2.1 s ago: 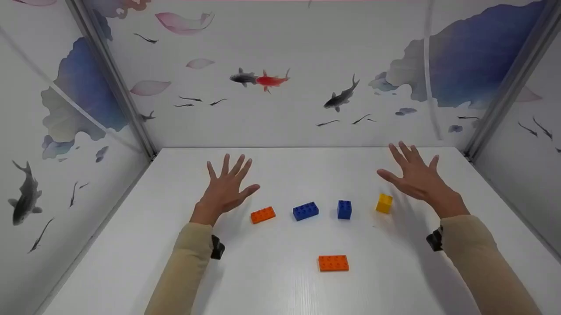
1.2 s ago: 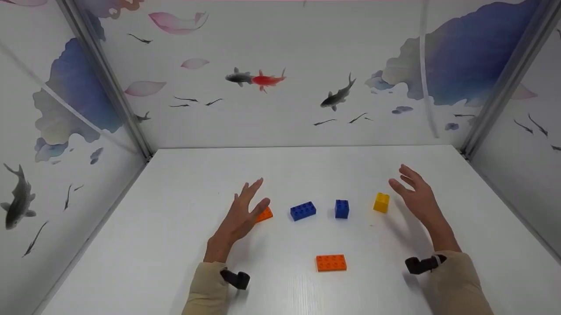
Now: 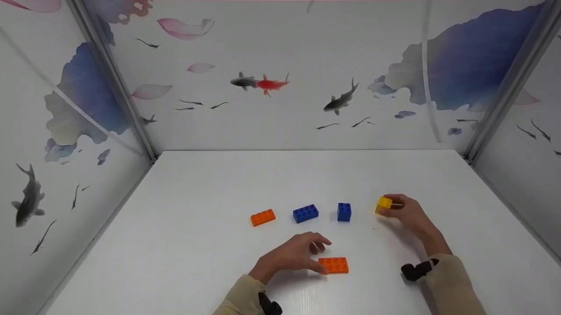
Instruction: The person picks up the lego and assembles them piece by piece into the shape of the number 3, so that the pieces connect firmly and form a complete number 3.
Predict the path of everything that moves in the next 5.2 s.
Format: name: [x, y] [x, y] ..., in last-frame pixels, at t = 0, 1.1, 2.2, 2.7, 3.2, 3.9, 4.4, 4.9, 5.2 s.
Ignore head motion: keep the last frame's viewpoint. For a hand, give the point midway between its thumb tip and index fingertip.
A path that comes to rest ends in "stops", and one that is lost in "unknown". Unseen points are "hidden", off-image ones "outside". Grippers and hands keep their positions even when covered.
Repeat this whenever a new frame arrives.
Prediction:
flat orange lego plate: [334, 265] [332, 260] [328, 257] stops
yellow square lego brick: [383, 206] [362, 208] [337, 246] [336, 250] stops
left hand: [333, 257] [328, 256] [327, 254] [326, 254] [326, 253] [327, 254] [327, 254] [326, 254] [324, 249]
right hand: [384, 203] [365, 206] [340, 243] [339, 248] stops

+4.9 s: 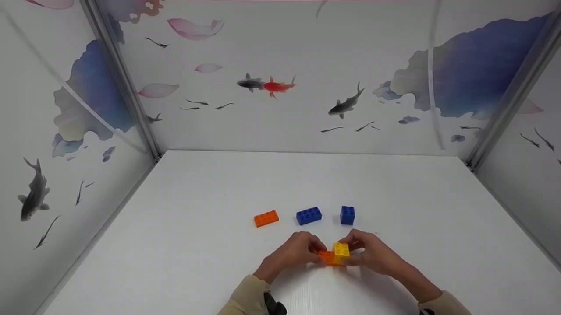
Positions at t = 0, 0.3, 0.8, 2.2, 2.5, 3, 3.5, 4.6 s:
long blue lego brick: [309, 215] [309, 215] [309, 215] [308, 210] [311, 212] [325, 228] [334, 236] [337, 245]
left hand: [329, 256] [327, 251] [313, 224] [309, 209] [312, 209] [324, 226] [334, 233] [339, 242]

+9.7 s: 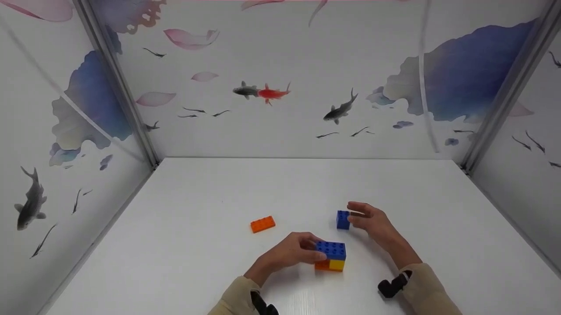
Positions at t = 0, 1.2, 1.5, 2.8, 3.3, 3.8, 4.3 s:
blue square lego brick: [343, 220] [339, 212] [336, 215] [340, 242] stops
right hand: [351, 210] [346, 208] [341, 212] [345, 241] [346, 244] stops

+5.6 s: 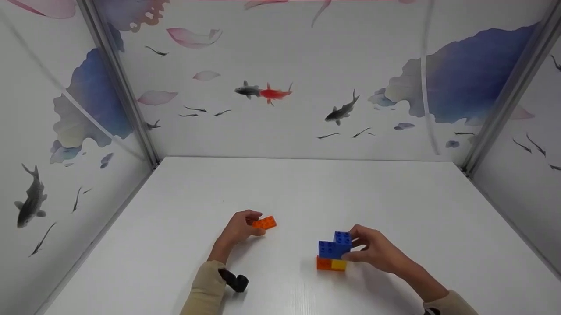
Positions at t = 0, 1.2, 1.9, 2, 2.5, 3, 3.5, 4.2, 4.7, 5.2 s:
flat orange lego plate: [327, 265] [327, 265] [327, 265] [327, 265] [327, 265] [327, 265] [327, 265] [327, 265] [324, 264] [325, 251]
yellow square lego brick: [338, 264] [338, 264] [338, 264] [338, 264] [338, 264] [338, 264] [338, 264] [338, 264] [336, 262] [335, 246]
long blue lego brick: [332, 251] [332, 252] [332, 252] [333, 251] [332, 253] [333, 253] [333, 253] [332, 254] [329, 250] [328, 231]
blue square lego brick: [342, 241] [342, 241] [342, 245] [342, 246] [342, 248] [342, 248] [342, 249] [342, 249] [339, 244] [337, 222]
flat orange lego plate: [265, 223] [305, 217] [335, 230] [335, 232] [336, 235] [337, 236] [337, 236] [337, 237] [333, 232] [330, 209]
left hand: [268, 224] [307, 219] [337, 231] [337, 232] [341, 236] [342, 235] [341, 236] [341, 237] [334, 226] [324, 209]
right hand: [346, 248] [346, 248] [344, 248] [345, 249] [345, 249] [344, 248] [344, 248] [344, 248] [340, 242] [340, 221]

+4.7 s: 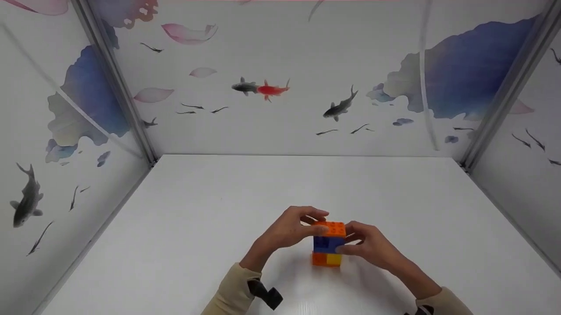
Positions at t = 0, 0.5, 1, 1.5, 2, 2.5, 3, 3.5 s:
flat orange lego plate: [323, 261] [324, 248] [325, 237] [323, 233] [322, 237] [319, 240] [318, 241] hidden
yellow square lego brick: [334, 259] [333, 242] [332, 229] [328, 223] [325, 226] [322, 230] [322, 231] hidden
long blue lego brick: [327, 247] [326, 227] [327, 213] [320, 209] [317, 213] [315, 218] [315, 220] hidden
blue square lego brick: [337, 241] [335, 218] [336, 201] [327, 197] [323, 201] [321, 206] [321, 209] hidden
flat orange lego plate: [330, 228] [328, 205] [330, 190] [320, 186] [315, 192] [314, 197] [314, 200] hidden
left hand: [332, 223] [321, 206] [322, 207] [318, 206] [315, 212] [312, 218] [313, 223] unknown
right hand: [338, 239] [338, 218] [342, 203] [336, 198] [331, 208] [330, 212] [329, 217] unknown

